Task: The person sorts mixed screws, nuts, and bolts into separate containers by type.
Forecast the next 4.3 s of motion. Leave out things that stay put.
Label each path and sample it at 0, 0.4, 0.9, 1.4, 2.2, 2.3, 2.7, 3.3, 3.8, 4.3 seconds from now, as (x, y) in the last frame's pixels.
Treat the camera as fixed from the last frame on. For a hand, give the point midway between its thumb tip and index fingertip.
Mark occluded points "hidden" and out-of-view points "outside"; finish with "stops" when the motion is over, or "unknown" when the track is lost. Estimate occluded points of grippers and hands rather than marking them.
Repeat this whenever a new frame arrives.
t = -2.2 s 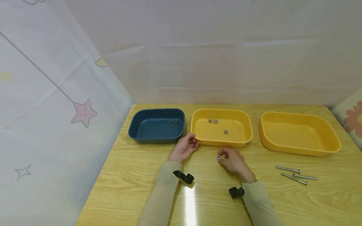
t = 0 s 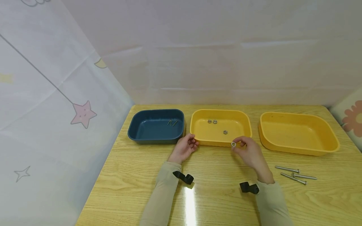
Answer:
silver hex nut: (234, 144) (239, 141) stops
left hand: (190, 136) (190, 136) (190, 136) (190, 136) (190, 136) (190, 137) (190, 137) (190, 137) (190, 140) (204, 152)
right hand: (228, 145) (234, 142) (236, 140) (237, 139) (237, 138) (237, 138) (237, 138) (239, 138) (243, 140) (278, 148)

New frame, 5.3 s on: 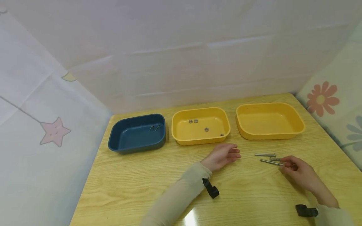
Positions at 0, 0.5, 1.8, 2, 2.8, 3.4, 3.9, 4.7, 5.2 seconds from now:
long silver bolt: (271, 163) (272, 164) (273, 168) (273, 167) (272, 168) (272, 169) (273, 170) (274, 169) (275, 160)
left hand: (232, 146) (238, 140) (243, 133) (243, 133) (240, 134) stops
right hand: (275, 165) (273, 167) (274, 169) (273, 169) (272, 171) (272, 172) (274, 174) (277, 171) (279, 164)

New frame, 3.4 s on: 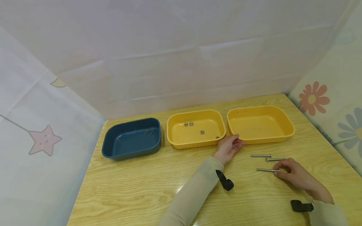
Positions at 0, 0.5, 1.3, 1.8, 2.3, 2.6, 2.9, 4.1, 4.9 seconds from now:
long silver bolt: (268, 170) (269, 172) (270, 170) (271, 162) (270, 149) (267, 143) (260, 137) (247, 139) (244, 140)
right hand: (269, 172) (271, 174) (273, 172) (275, 164) (272, 152) (268, 147) (263, 140) (251, 139) (249, 139)

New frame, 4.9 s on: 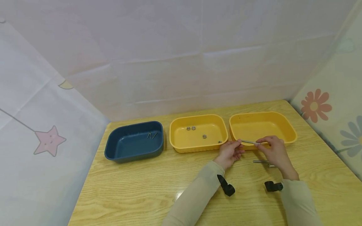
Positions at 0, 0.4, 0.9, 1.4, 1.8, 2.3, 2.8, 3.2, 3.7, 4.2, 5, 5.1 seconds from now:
long silver bolt: (250, 143) (244, 138) (244, 138) (244, 138) (244, 138) hidden hidden hidden hidden hidden hidden hidden
right hand: (252, 144) (252, 141) (254, 140) (258, 141) (274, 143) (284, 152) (277, 163) (276, 166) (276, 168) stops

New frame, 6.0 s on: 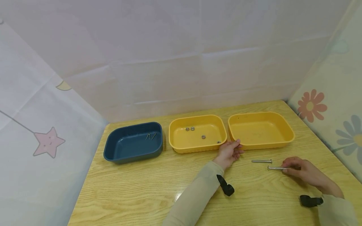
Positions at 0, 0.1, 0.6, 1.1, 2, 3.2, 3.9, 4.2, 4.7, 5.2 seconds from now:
long silver bolt: (277, 168) (277, 167) (279, 164) (280, 159) (280, 143) (273, 138) (271, 141) (271, 142) (270, 142) (267, 127)
right hand: (277, 169) (278, 168) (279, 165) (279, 159) (280, 146) (272, 139) (269, 141) (269, 141) (270, 139) (274, 139)

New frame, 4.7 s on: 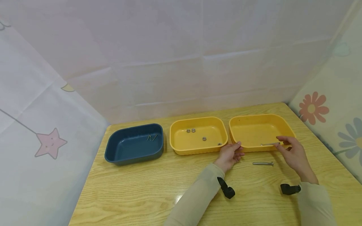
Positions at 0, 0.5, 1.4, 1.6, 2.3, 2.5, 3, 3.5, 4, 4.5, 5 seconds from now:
long silver bolt: (271, 144) (268, 128) stops
right hand: (271, 141) (275, 141) (276, 148) (271, 153) (262, 162) (262, 163) (262, 165) (263, 166) (263, 166) (263, 166) (265, 163)

